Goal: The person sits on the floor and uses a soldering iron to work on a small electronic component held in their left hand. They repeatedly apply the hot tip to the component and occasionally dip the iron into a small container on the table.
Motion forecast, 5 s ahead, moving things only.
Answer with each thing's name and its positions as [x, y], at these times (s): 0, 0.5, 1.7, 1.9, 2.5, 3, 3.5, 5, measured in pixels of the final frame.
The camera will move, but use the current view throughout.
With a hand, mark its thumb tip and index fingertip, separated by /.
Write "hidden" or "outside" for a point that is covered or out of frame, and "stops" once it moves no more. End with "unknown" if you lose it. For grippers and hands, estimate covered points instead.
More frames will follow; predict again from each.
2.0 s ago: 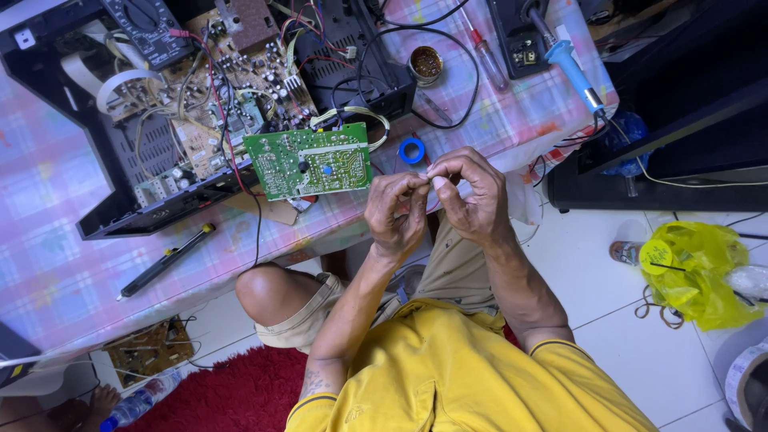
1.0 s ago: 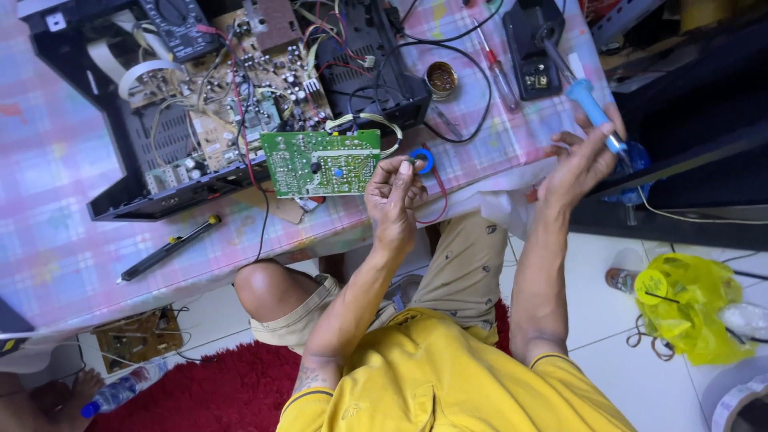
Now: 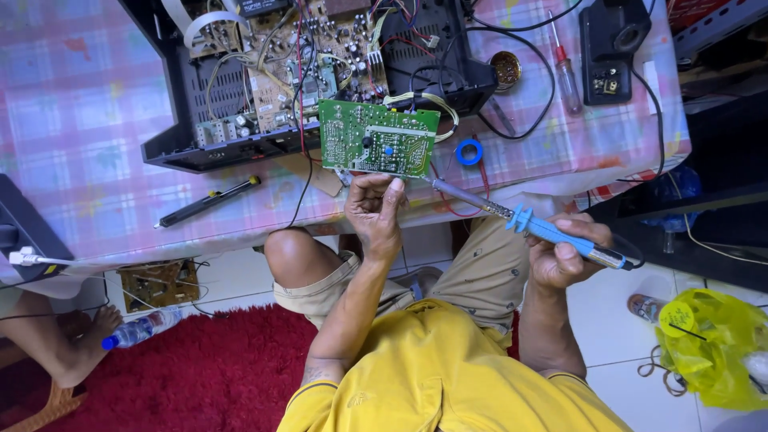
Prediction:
blue soldering iron: [523, 221] [507, 225] [513, 225] [535, 223] [525, 125] [521, 111] [579, 111] [579, 112]
blue solder wire spool: [469, 151] [469, 151] [469, 151] [469, 151] [471, 151] [477, 149] [504, 150] hidden
tiny electronic component: [402, 178] [406, 186] [413, 185] [428, 196] [442, 184] [446, 174] [473, 168] [494, 161]
left hand: [399, 181]/[389, 179] [399, 188]/[388, 191] [407, 187]/[395, 191] [425, 196]/[412, 193] [440, 188]/[438, 173] [446, 175]/[443, 161] [470, 170]/[474, 163] [488, 162]/[489, 160]
right hand: [567, 242]/[566, 228] [545, 248]/[549, 234] [550, 251]/[555, 241] [576, 249]/[578, 238] [484, 168]/[500, 153] [473, 158]/[495, 141] [503, 162]/[553, 147] [509, 156]/[546, 150]

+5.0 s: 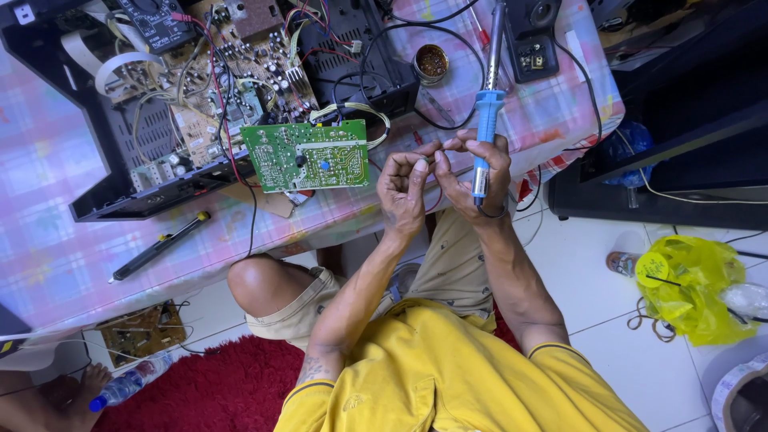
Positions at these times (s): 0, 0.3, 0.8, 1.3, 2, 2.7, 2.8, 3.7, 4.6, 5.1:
blue soldering iron: [490, 102] [478, 109] [504, 146] [520, 200] [507, 200] [501, 199] [501, 198] [499, 199] [503, 203] [507, 203]
tiny electronic component: [428, 160] [428, 157] [420, 148] [415, 148] [416, 149] [415, 149] [414, 148] [416, 149] stops
right hand: [439, 153]/[470, 142] [438, 151]/[458, 149] [508, 189]/[511, 176] [553, 236]/[546, 210] [540, 229]/[534, 207] [535, 225]/[528, 205] [535, 227]/[527, 206] [534, 226]/[527, 205] [536, 232]/[528, 208] [539, 232]/[531, 210]

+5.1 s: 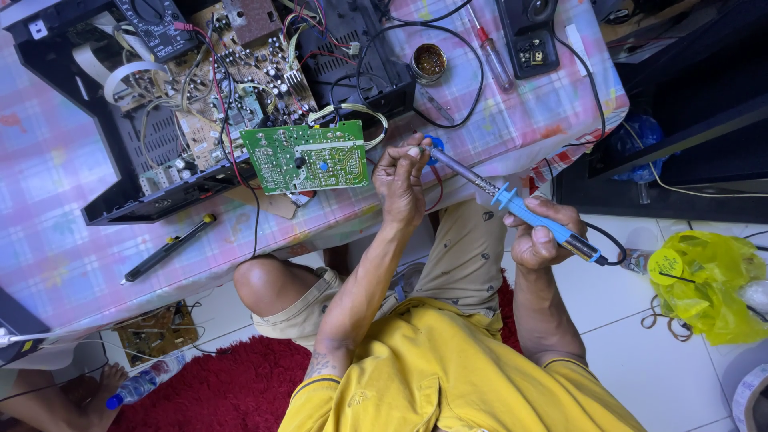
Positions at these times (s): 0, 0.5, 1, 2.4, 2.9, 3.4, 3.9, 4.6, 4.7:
blue soldering iron: [508, 199] [495, 149] [455, 129] [470, 121] [481, 110] [481, 114] [529, 192] [512, 210] [513, 209]
blue solder wire spool: [433, 146] [433, 146] hidden [453, 158] [453, 154] [428, 141] stops
tiny electronic component: [421, 148] [434, 153] [437, 160] [428, 165] [424, 165] [424, 159] stops
left hand: [417, 152]/[416, 153] [432, 157]/[431, 156] [435, 162]/[434, 160] [425, 167]/[426, 171] [419, 166]/[420, 169] [419, 161]/[419, 165] [414, 154]/[414, 158] stops
right hand: [541, 228]/[532, 206] [491, 194]/[497, 171] [440, 166]/[458, 150] [446, 163]/[476, 139] [456, 152]/[486, 128] [453, 156]/[489, 131] [557, 220]/[559, 201] [540, 235]/[538, 218] [541, 234]/[539, 217]

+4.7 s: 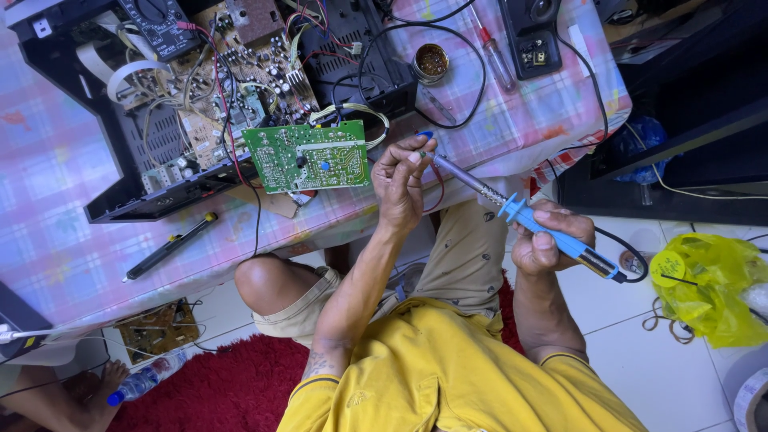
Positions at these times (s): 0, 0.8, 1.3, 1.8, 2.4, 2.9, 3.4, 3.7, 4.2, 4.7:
blue soldering iron: [515, 209] [520, 214] [518, 213] [517, 213] [517, 214] [519, 214] [544, 224] [555, 256] [550, 274] [547, 255]
tiny electronic component: [422, 154] [428, 158] [427, 158] [428, 158] [428, 158] [429, 159] [436, 163] [435, 179] [413, 199] [414, 180]
left hand: [417, 155]/[417, 160] [424, 158]/[421, 162] [423, 157]/[421, 163] [423, 158]/[421, 164] [423, 158]/[421, 164] [424, 159]/[422, 163] [432, 163]/[430, 166] [431, 178]/[428, 182] [407, 199]/[406, 201] [409, 182]/[408, 186]
right hand: [543, 234]/[541, 218] [549, 241]/[547, 223] [547, 240]/[546, 222] [545, 238]/[543, 223] [544, 239]/[542, 224] [548, 240]/[546, 225] [574, 258]/[572, 238] [585, 295]/[586, 276] [578, 315]/[582, 294] [577, 289]/[579, 271]

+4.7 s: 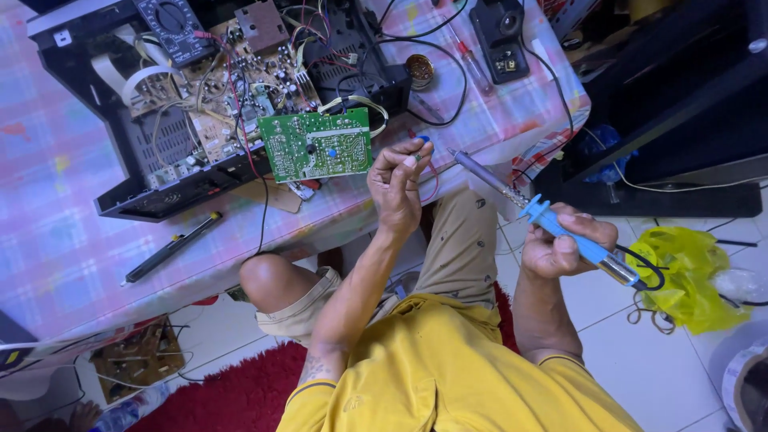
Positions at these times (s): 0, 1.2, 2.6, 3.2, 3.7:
blue soldering iron: [538, 212] [503, 195] stops
right hand: [567, 237]/[567, 224] [533, 217]/[528, 205] [529, 218]/[526, 207] stops

